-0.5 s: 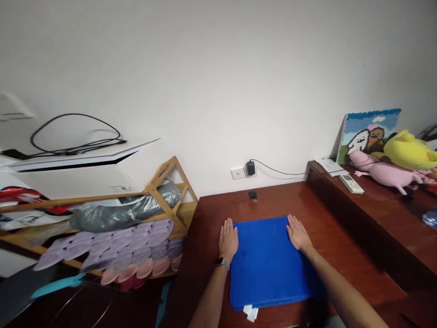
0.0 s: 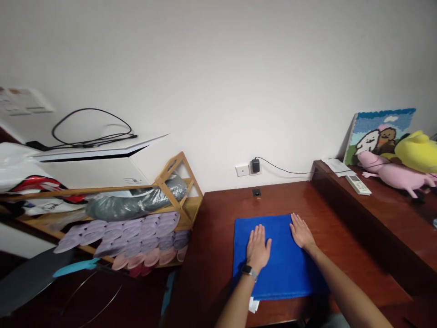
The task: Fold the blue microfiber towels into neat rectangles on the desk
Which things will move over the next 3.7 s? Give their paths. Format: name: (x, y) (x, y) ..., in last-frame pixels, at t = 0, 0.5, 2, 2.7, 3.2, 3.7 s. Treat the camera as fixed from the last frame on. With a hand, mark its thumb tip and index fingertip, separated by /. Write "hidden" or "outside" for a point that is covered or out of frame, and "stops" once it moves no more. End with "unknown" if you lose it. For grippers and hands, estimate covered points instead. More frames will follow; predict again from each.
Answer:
stack of blue microfiber towels: (275, 256) (275, 256) (274, 258) (295, 269) (295, 275) (317, 309)
left hand: (269, 240)/(264, 226) (235, 250)/(234, 235) (224, 265)/(226, 255) stops
right hand: (291, 224)/(291, 215) (294, 229)/(295, 217) (321, 269)/(326, 274) (316, 294)/(318, 309) (315, 300)/(319, 313) outside/(353, 323)

